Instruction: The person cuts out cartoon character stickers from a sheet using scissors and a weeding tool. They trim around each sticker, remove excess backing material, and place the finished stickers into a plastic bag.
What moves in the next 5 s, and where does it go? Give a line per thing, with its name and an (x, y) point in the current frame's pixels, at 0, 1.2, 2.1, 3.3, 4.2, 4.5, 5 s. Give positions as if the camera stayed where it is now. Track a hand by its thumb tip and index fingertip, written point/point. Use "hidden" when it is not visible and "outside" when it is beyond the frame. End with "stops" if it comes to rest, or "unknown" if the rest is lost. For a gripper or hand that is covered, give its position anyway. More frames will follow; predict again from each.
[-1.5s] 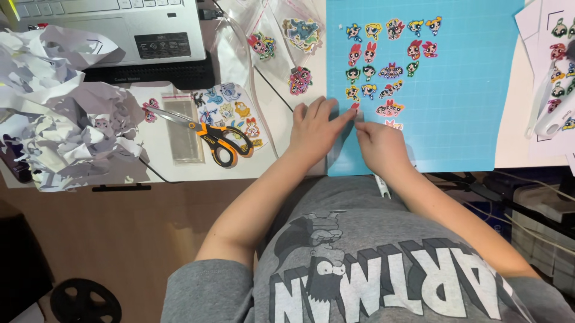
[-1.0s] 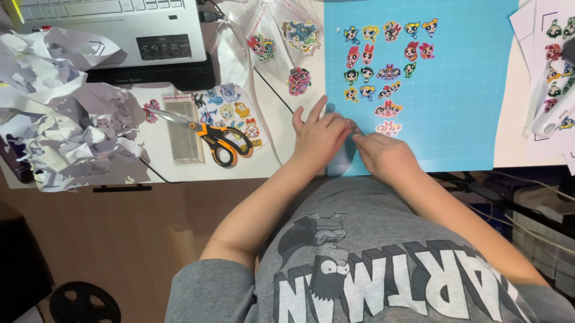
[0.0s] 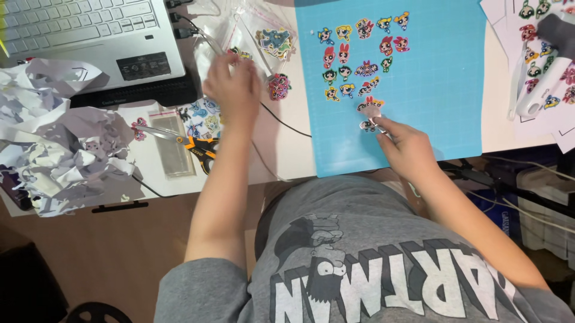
white-handled metal spatula: (391, 141) (383, 121) (361, 128) (418, 131) (386, 143) (381, 139) (387, 135)
blonde Bubbles sticker: (332, 92) (332, 92) (332, 100) (240, 61) stops
left hand: (251, 72)/(250, 65) (325, 110)/(331, 93) (332, 109)/(325, 100) (294, 83)/(290, 72) (338, 101)/(344, 89) stops
right hand: (382, 137)/(376, 118) (366, 114)/(358, 112) (352, 115)/(350, 110) (408, 126)/(398, 114) (373, 126)/(365, 118) (367, 124)/(361, 117) (369, 116)/(363, 114)

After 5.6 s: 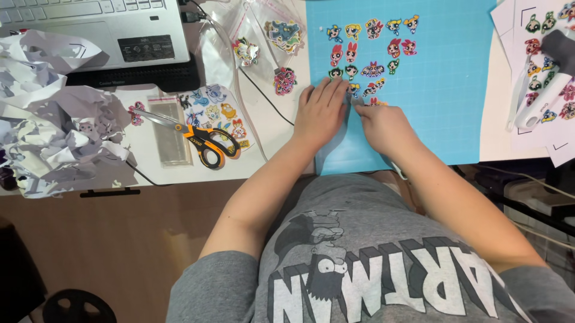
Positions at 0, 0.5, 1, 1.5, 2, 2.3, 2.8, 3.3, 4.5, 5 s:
white-handled metal spatula: (377, 135) (383, 135) (375, 133) (367, 137) (371, 137) (371, 137) (374, 124) (387, 129) (379, 139) (390, 147)
blonde Bubbles sticker: (354, 89) (354, 89) (354, 89) (354, 89) (354, 89) (355, 88) (346, 95) (359, 117) (352, 130) (240, 53)
left hand: (343, 103)/(347, 82) (344, 104)/(347, 84) (343, 104)/(347, 84) (340, 105)/(346, 82) (340, 107)/(350, 87) (340, 107)/(351, 87) (342, 98)/(337, 92) (356, 124)/(347, 97) (346, 129)/(345, 134) (239, 63)/(238, 68)
right hand: (366, 116)/(357, 109) (374, 115)/(363, 108) (365, 116)/(358, 109) (353, 111)/(346, 107) (361, 111)/(357, 103) (361, 109)/(356, 101) (367, 122)/(365, 104) (369, 119)/(390, 84) (363, 134)/(386, 97) (380, 138)/(393, 109)

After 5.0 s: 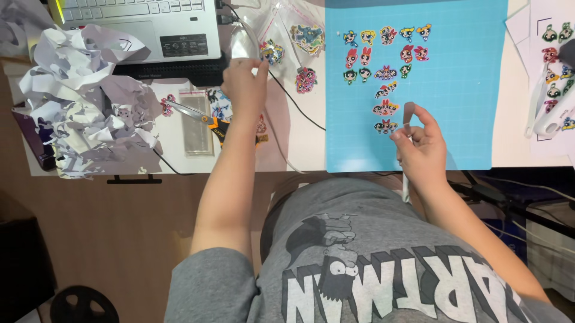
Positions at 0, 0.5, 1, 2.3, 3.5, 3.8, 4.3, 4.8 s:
white-handled metal spatula: (406, 144) (421, 154) (441, 139) (435, 118) (427, 120) (429, 125) (444, 126) (428, 131)
green Buttercup sticker: (405, 71) (405, 71) (405, 71) (405, 71) (409, 78) (399, 88) (333, 72) (273, 57)
left hand: (265, 62)/(264, 68) (268, 61)/(257, 68) (356, 120)/(357, 112) (394, 91)/(402, 69) (404, 86)/(401, 79) (410, 89)/(401, 80) (285, 60)/(285, 58) (271, 61)/(270, 61)
right hand: (396, 134)/(410, 108) (417, 138)/(430, 115) (430, 132)/(439, 110) (421, 97)/(410, 97) (412, 104)/(412, 94) (415, 117)/(411, 108) (431, 118)/(431, 104) (414, 125)/(411, 111)

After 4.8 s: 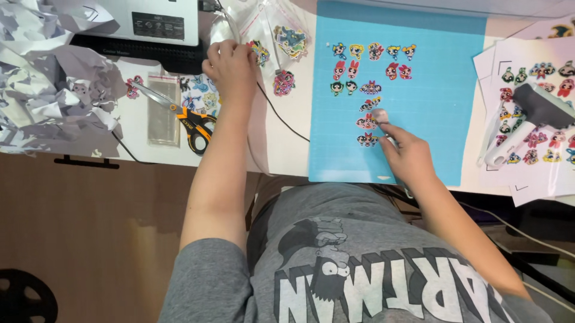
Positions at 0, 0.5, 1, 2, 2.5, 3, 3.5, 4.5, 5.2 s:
white-handled metal spatula: (395, 148) (392, 144) (361, 144) (354, 133) (365, 132) (368, 126) (365, 125) (384, 128) (375, 138)
green Buttercup sticker: (337, 88) (337, 88) (337, 88) (337, 88) (337, 88) (337, 88) (339, 87) (255, 52) (253, 54)
left hand: (252, 55)/(251, 54) (290, 77)/(291, 69) (324, 109)/(330, 86) (326, 112)/(326, 84) (327, 112)/(327, 85) (327, 113)/(327, 85) (326, 112)/(334, 83) (252, 61)/(252, 48) (338, 104)/(350, 85)
right hand: (383, 140)/(382, 126) (386, 140)/(384, 120) (351, 127)/(347, 117) (345, 110)/(337, 107) (359, 115)/(352, 108) (367, 119)/(358, 111) (362, 106)/(348, 96) (377, 122)/(372, 108) (364, 119)/(357, 114)

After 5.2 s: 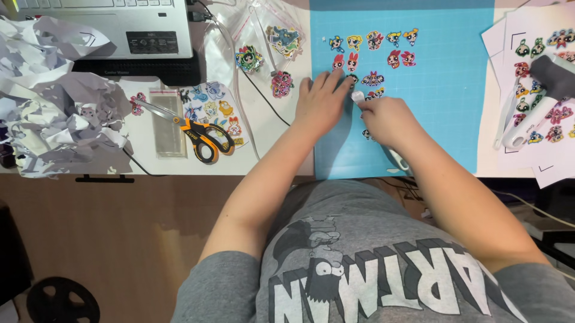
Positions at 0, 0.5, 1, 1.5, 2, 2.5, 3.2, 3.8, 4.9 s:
white-handled metal spatula: (380, 131) (380, 128) (377, 125) (369, 125) (371, 124) (378, 132) (427, 115) (455, 92) (475, 70)
green Buttercup sticker: (352, 79) (352, 79) (352, 79) (352, 79) (355, 82) (320, 82) (254, 52) (248, 60) (248, 60)
left hand: (340, 98)/(350, 79) (337, 98)/(349, 78) (337, 101)/(348, 77) (337, 98)/(348, 77) (340, 105)/(350, 79) (316, 88)/(314, 86) (265, 67)/(265, 59) (377, 103)/(399, 63) (381, 108)/(401, 53)
right hand: (367, 113)/(360, 108) (366, 109)/(358, 106) (366, 108)/(359, 104) (362, 103)/(355, 96) (360, 103)/(355, 93) (368, 127)/(361, 117) (420, 113)/(417, 95) (452, 94)/(421, 73) (453, 77)/(419, 72)

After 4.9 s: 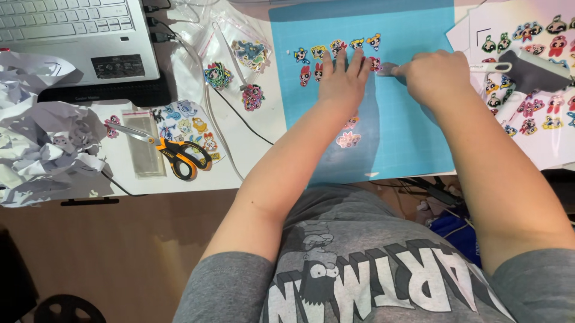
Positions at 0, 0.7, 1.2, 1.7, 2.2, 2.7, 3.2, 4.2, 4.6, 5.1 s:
white-handled metal spatula: (442, 69) (393, 105) (393, 101) (385, 130) (381, 132) (366, 142) (393, 143) (390, 149) (408, 137) (411, 98)
pink Blossom sticker: (374, 65) (374, 65) (379, 64) (368, 92) (346, 132) (336, 152) (212, 72) (219, 68) (217, 74) (217, 74)
left hand: (354, 112)/(369, 57) (355, 111)/(369, 57) (357, 115)/(369, 57) (368, 99)/(359, 93) (352, 140)/(346, 138) (335, 161)/(332, 158) (218, 77)/(215, 78) (229, 80)/(220, 66) (286, 107)/(290, 95) (348, 102)/(347, 59)
right hand: (421, 78)/(390, 74) (386, 97)/(373, 86) (386, 86)/(379, 71) (376, 120)/(370, 110) (352, 133)/(379, 88) (342, 146)/(356, 100) (378, 131)/(385, 105) (375, 140)/(374, 119) (386, 131)/(382, 118) (397, 93)/(370, 74)

